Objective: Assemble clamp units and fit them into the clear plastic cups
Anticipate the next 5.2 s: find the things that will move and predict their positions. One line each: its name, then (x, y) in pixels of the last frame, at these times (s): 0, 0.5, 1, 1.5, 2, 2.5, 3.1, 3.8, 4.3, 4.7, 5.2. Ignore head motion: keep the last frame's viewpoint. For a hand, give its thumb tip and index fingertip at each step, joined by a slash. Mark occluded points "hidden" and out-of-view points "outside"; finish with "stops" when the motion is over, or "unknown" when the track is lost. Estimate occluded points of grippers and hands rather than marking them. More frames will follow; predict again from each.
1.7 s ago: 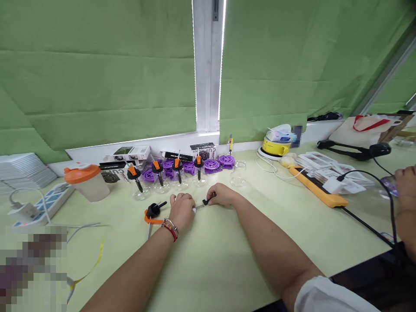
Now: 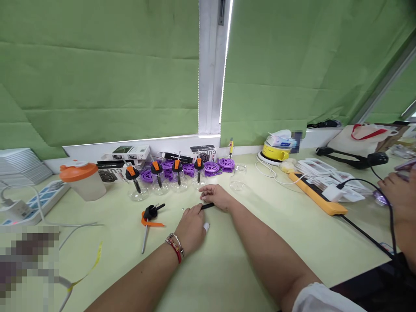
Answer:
black pump cap with metal spout: (151, 212) (151, 212) (151, 212) (151, 212) (152, 214) (154, 215) (174, 231) (154, 214) (161, 213) (184, 188) (179, 192)
orange lever: (148, 223) (148, 223) (148, 223) (148, 223) (146, 232) (144, 240) (164, 229) (143, 234) (150, 231) (142, 215) (148, 216)
thin translucent rod: hidden hidden hidden hidden hidden hidden (170, 219) (169, 213) (158, 217) (147, 221) (147, 221)
left hand: (206, 223)/(206, 217) (206, 224)/(207, 220) (205, 222)/(206, 222) (205, 222)/(206, 222) (174, 200)/(167, 203) (151, 223)/(153, 212) (168, 237)/(180, 220) (153, 222)/(159, 207) (164, 222)/(167, 207) (150, 212)/(151, 204) (151, 215)/(153, 213)
right hand: (201, 200)/(200, 193) (201, 197)/(202, 194) (203, 201)/(202, 198) (203, 200)/(202, 198) (204, 189)/(206, 196) (194, 196)/(197, 204) (177, 219)/(182, 226) (172, 225)/(176, 226) (171, 221)/(176, 231) (187, 196)/(188, 205) (185, 199)/(188, 208)

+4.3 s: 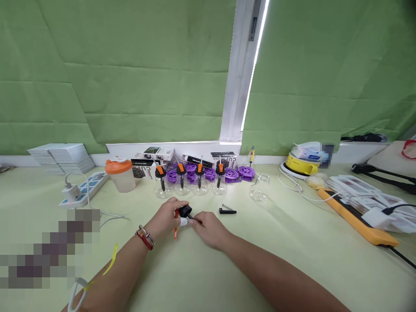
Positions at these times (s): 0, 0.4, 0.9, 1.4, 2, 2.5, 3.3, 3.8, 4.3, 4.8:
black pump cap with metal spout: (185, 211) (207, 189) (203, 193) (196, 198) (141, 202) hidden hidden (132, 206) stops
orange lever: (176, 225) (168, 210) (172, 212) (171, 215) (170, 221) stops
black pump cap with orange lever: (161, 172) (161, 172) (161, 172) (161, 172) (161, 172) (161, 172) (155, 178) (181, 213) stops
clear bottle: (163, 189) (163, 189) (163, 189) (163, 189) (163, 189) (163, 189) (171, 205) (178, 250) (176, 253) (174, 247)
black plastic tube: (163, 185) (163, 185) (163, 185) (163, 185) (163, 185) (163, 185) (165, 198) (179, 244) (176, 246) (175, 243)
left hand: (187, 220)/(190, 206) (174, 209)/(174, 201) (174, 211)/(176, 210) (184, 208)/(183, 190) (144, 206)/(141, 204) (154, 196)/(144, 188) (158, 181)/(154, 168) (187, 210)/(188, 207) (187, 211)/(188, 209) (185, 208)/(186, 208)
right hand: (193, 220)/(197, 230) (210, 198)/(209, 207) (208, 200)/(210, 210) (203, 206)/(206, 215) (204, 205)/(202, 211) (209, 202)/(206, 206) (211, 197)/(208, 206) (210, 198)/(214, 210) (208, 200)/(213, 209) (206, 201)/(209, 208)

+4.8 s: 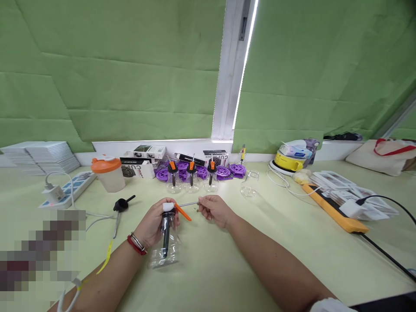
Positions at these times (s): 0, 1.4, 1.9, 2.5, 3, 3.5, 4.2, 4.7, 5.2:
black pump cap with orange lever: (170, 210) (161, 204) (159, 203) (155, 198) (164, 204) (163, 206) (166, 207) (167, 208) (155, 202)
clear bottle: (165, 245) (162, 236) (162, 235) (176, 221) (190, 206) (189, 208) (191, 211) (190, 208) (205, 185)
black plastic tube: (166, 241) (161, 233) (162, 232) (172, 218) (186, 207) (186, 206) (188, 208) (187, 209) (175, 193)
left hand: (176, 206)/(176, 205) (166, 199)/(167, 199) (164, 199)/(165, 198) (157, 192)/(159, 190) (168, 197)/(166, 201) (165, 195)/(163, 205) (168, 198)/(168, 204) (168, 198)/(168, 204) (152, 191)/(155, 199)
right hand: (197, 198)/(200, 205) (199, 210)/(197, 213) (201, 210)/(198, 216) (190, 207)/(186, 214) (191, 212)/(193, 194) (199, 197)/(195, 193) (200, 197)/(196, 193) (194, 212)/(194, 194) (215, 193)/(207, 187)

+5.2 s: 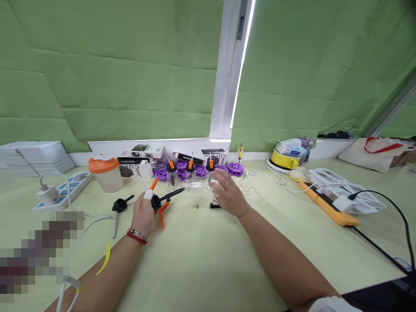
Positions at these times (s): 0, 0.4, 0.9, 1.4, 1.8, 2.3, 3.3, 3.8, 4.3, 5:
black pump cap with orange lever: (155, 201) (165, 205) (162, 203) (170, 211) (178, 207) (186, 215) (183, 216) stops
clear bottle: (205, 184) (236, 188) stops
black plastic tube: (175, 192) (187, 203) (183, 199) (186, 213) (198, 212) (203, 214) (198, 214) stops
left hand: (152, 190)/(155, 198) (166, 195)/(167, 202) (162, 193)/(163, 201) (171, 200)/(172, 207) (177, 215)/(171, 193) (191, 219)/(191, 214) (189, 217)/(187, 223) (186, 218)/(184, 224) stops
right hand: (214, 191)/(207, 186) (230, 196)/(241, 185) (234, 195)/(249, 180) (189, 216)/(185, 207) (198, 214)/(194, 220) (205, 214)/(201, 218) (201, 215)/(197, 210) stops

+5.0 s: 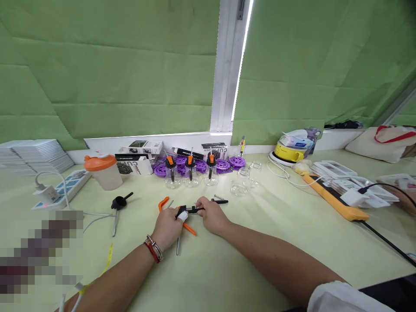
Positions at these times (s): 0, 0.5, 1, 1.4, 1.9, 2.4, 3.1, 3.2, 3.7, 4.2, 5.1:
black plastic tube: (197, 210) (197, 209) (197, 209) (197, 209) (198, 209) (207, 207) (219, 208) (219, 208) (217, 210) (215, 213) (217, 209)
left hand: (185, 214)/(184, 222) (184, 216)/(184, 221) (185, 214)/(184, 221) (184, 214)/(185, 220) (183, 214)/(184, 218) (181, 213)/(179, 216) (181, 211)/(178, 215) (181, 211)/(177, 216) (181, 212)/(177, 217) (208, 237)/(213, 229) (208, 237)/(212, 226)
right hand: (200, 211)/(196, 207) (200, 211)/(196, 206) (200, 211)/(196, 207) (201, 211)/(197, 206) (201, 211)/(196, 206) (211, 210)/(208, 210) (223, 211)/(220, 210) (223, 212)/(221, 210) (220, 213)/(221, 211) (219, 216)/(218, 214) (209, 218)/(207, 215)

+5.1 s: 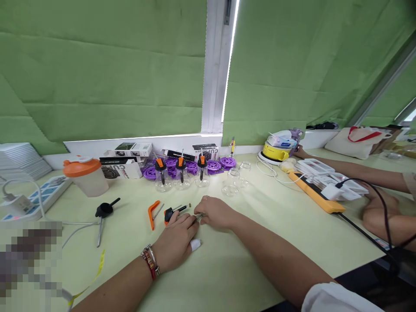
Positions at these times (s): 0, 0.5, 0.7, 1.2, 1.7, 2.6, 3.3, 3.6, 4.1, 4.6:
small metal spring: (200, 218) (204, 193) (204, 190) (205, 192) (206, 193) hidden hidden hidden (211, 194) (211, 194)
left hand: (200, 240)/(204, 228) (196, 238)/(202, 228) (195, 240)/(200, 232) (196, 241)/(198, 235) (195, 241)/(198, 235) (166, 212)/(167, 208) (174, 217)/(174, 209) (172, 218)/(173, 211) (170, 219)/(171, 215) (172, 219)/(170, 214)
right hand: (201, 221)/(199, 218) (205, 196)/(202, 191) (206, 194)/(202, 188) (206, 196)/(201, 191) (206, 196)/(202, 191) (208, 194)/(203, 194) (202, 202)/(197, 194) (199, 206)/(195, 196) (189, 220)/(185, 214) (188, 219)/(184, 209)

